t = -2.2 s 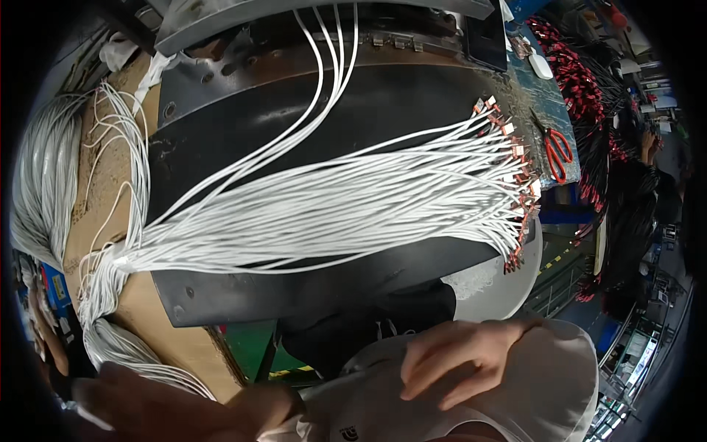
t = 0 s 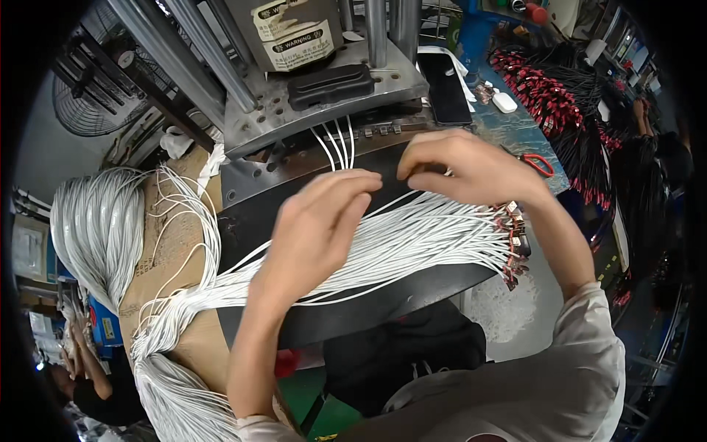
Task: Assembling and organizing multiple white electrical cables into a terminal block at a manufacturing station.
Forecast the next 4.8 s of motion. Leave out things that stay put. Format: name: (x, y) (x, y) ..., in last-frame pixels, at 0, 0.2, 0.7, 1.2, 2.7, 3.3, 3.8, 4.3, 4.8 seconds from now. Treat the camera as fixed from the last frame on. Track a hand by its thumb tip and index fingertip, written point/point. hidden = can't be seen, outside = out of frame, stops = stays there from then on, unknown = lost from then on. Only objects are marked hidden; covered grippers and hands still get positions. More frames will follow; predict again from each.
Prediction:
metal connector jig bar: (381, 129) (381, 129) (381, 129) (381, 129) (367, 145) (370, 137) (369, 146) (369, 166) (376, 174)
bunch of four white cables: (340, 160) (272, 168) (262, 170) stops
bunch of four white cables: hidden hidden (335, 188) (319, 170) (376, 267) (378, 270) (378, 275) (387, 274) (394, 273)
left hand: (340, 215)/(348, 194) (297, 198)/(303, 184) (303, 214)/(301, 213) (256, 193)/(261, 195) (389, 193)/(392, 192) (391, 190)/(393, 192) (386, 188)/(392, 199) stops
right hand: (430, 181)/(418, 166) (431, 178)/(426, 171) (386, 206)/(379, 198) (382, 193)/(376, 201) (386, 151)/(384, 170) (391, 149)/(387, 166) (392, 150)/(387, 161) (395, 167)/(386, 169) (398, 191)/(387, 177)

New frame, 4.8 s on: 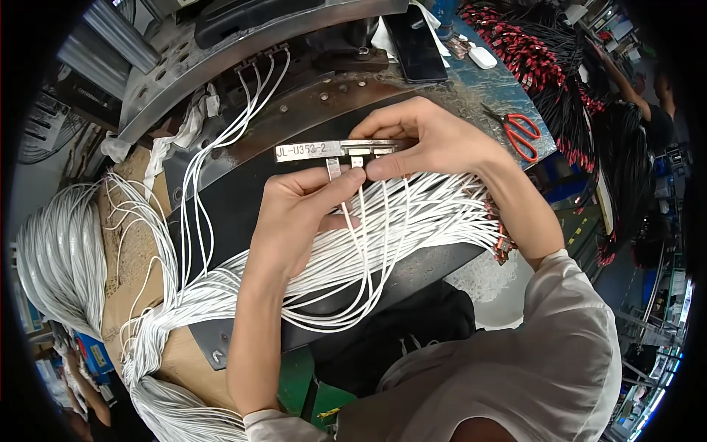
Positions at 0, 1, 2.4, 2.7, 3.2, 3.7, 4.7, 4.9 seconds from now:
metal connector jig bar: (340, 148) (349, 132) hidden hidden hidden hidden hidden hidden
bunch of four white cables: (373, 260) (377, 215) (307, 194) (303, 176) (295, 197) (309, 183) (300, 162) (265, 157)
left hand: (353, 167)/(362, 180) (287, 95)/(283, 97) (341, 112)/(320, 115) (307, 99)/(289, 105) (303, 116)/(279, 112) (300, 348)/(313, 337) (335, 187)/(349, 161) (265, 193)/(276, 161)
right hand: (370, 168)/(354, 149) (312, 49)/(311, 37) (317, 39)/(315, 36) (309, 28)/(309, 21) (314, 88)/(306, 64) (453, 278)/(441, 273) unknown

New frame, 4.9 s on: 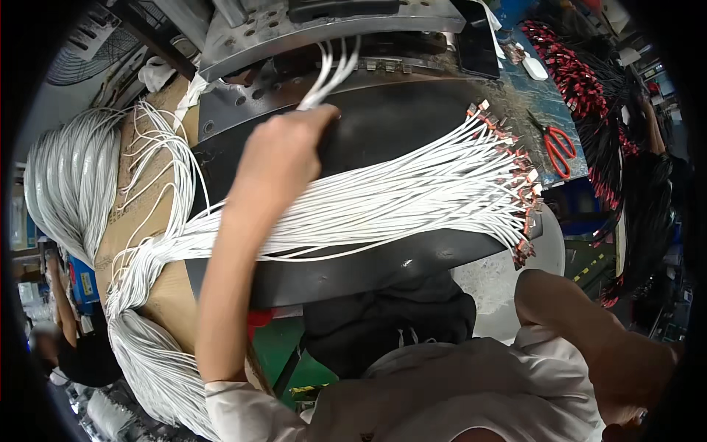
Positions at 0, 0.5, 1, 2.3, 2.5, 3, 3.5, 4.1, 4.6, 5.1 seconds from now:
metal connector jig bar: (373, 66) (373, 66) (373, 66) (373, 66) (375, 64) (373, 76) (367, 88) (378, 104) (382, 115) (403, 104)
bunch of four white cables: (309, 105) (225, 115) stops
bunch of four white cables: hidden hidden (332, 166) (400, 213) (373, 221) (383, 221) (389, 218) (395, 214) (400, 218) (415, 193)
left hand: (301, 138)/(321, 110) (327, 171)/(317, 146) (340, 179)/(336, 161) (447, 126)/(451, 130) (403, 134)/(408, 129) (401, 150)/(399, 144) (402, 141)/(399, 144) (397, 134)/(401, 144) (402, 132)/(397, 162) (360, 99)/(345, 94)

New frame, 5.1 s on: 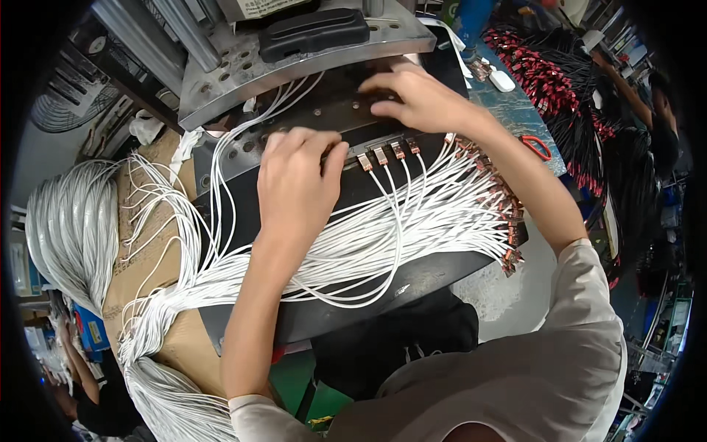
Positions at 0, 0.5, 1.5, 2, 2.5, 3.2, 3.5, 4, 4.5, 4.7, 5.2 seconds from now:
metal connector jig bar: (381, 144) (381, 144) (368, 151) hidden hidden hidden hidden hidden hidden hidden hidden
bunch of four white cables: (219, 166) (244, 138) hidden hidden hidden hidden hidden hidden hidden hidden hidden
bunch of four white cables: (400, 232) (400, 232) (397, 193) (327, 175) (325, 174) (245, 158) stops
bunch of four white cables: hidden hidden hidden hidden hidden hidden hidden hidden (366, 195) (320, 164) (337, 151)
left hand: (341, 147)/(328, 143) (320, 100)/(318, 90) (438, 225)/(407, 193) (338, 95)/(327, 103) (340, 106)/(314, 102) (300, 343)/(298, 333) (303, 340)/(296, 331) (345, 228)/(356, 198) (318, 227)/(310, 211) (284, 203)/(280, 198) (269, 196)/(267, 189)
right hand: (376, 113)/(368, 94) (340, 43)/(336, 33) (413, 136)/(403, 128) (343, 41)/(341, 32) (333, 73)/(328, 47) (471, 281)/(449, 275) (467, 280)/(442, 278) (424, 338)/(405, 333) (414, 158)/(413, 151) (389, 189)/(379, 181) (420, 171)/(411, 161)

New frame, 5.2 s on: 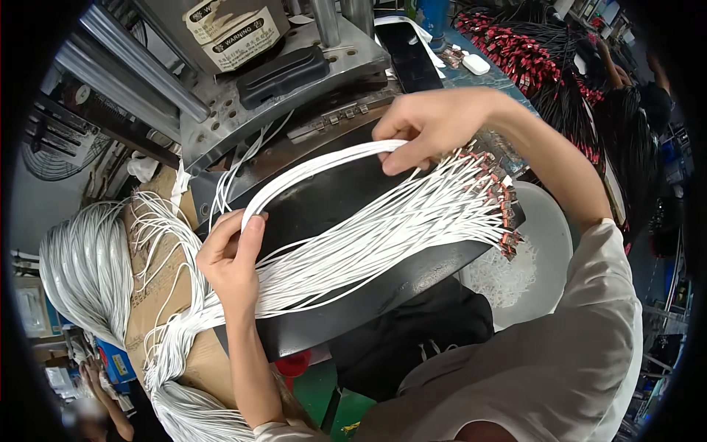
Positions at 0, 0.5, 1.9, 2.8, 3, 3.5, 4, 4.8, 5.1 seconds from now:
metal connector jig bar: (335, 119) (335, 119) (333, 138) (345, 147) (348, 158) (336, 158) (355, 151) (343, 158) (343, 158)
bunch of four white cables: (224, 188) (224, 188) (224, 188) (224, 188) (224, 188) (224, 188) (224, 188) (223, 181) (204, 208)
bunch of four white cables: (315, 166) (436, 174) (377, 255) (381, 250) (387, 249) (386, 251) (383, 243) (384, 232) (384, 232)
left hand: (259, 217)/(257, 211) (426, 188)/(435, 196) (372, 185)/(373, 180) (356, 176)/(364, 180) (361, 177)/(372, 188) (348, 163)/(347, 180) (356, 164)/(351, 171) (304, 127)/(299, 100) (311, 147)/(303, 143)
right hand: (398, 171)/(389, 163) (461, 90)/(446, 99) (352, 141)/(354, 159) (372, 174)/(361, 157) (378, 175)/(367, 156) (374, 151)/(361, 137) (374, 151)/(364, 138) (326, 53)/(324, 47) (338, 72)/(338, 56)

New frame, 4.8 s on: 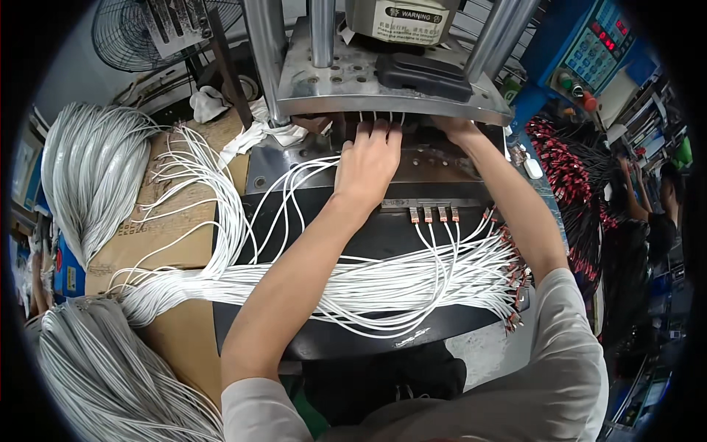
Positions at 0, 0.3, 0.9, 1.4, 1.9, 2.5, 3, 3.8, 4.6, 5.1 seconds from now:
metal connector jig bar: (431, 203) (431, 203) (431, 203) (404, 186) hidden hidden hidden hidden hidden hidden
bunch of four white cables: (440, 276) (440, 276) (440, 276) (429, 218) (367, 217) (290, 198) stops
bunch of four white cables: hidden hidden hidden hidden hidden hidden hidden hidden (377, 267) (416, 221)
left hand: (380, 159)/(389, 134) (390, 181)/(386, 174) (399, 272)/(389, 246) (464, 252)/(431, 239) (401, 151)/(383, 156) (407, 247)/(394, 223) (293, 360)/(290, 347) (401, 373)/(399, 352) (371, 271)/(365, 260) (358, 227)/(355, 217)
right hand: (419, 103)/(418, 96) (427, 127)/(432, 113) (473, 212)/(471, 207) (438, 185)/(422, 174) (417, 101)/(414, 89) (444, 252)/(423, 228) (460, 338)/(440, 333) (463, 411)/(443, 415) (629, 400)/(587, 416) (465, 240)/(459, 229)

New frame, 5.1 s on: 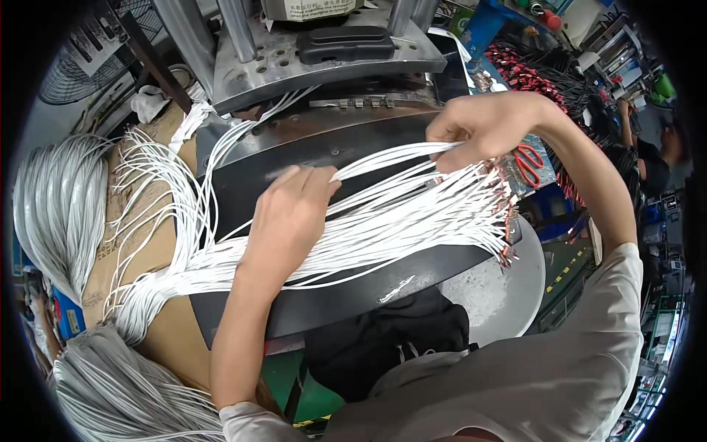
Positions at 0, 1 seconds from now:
bunch of four white cables: (381, 158) (356, 136)
right hand: (441, 171)/(433, 161) (421, 162)/(425, 156)

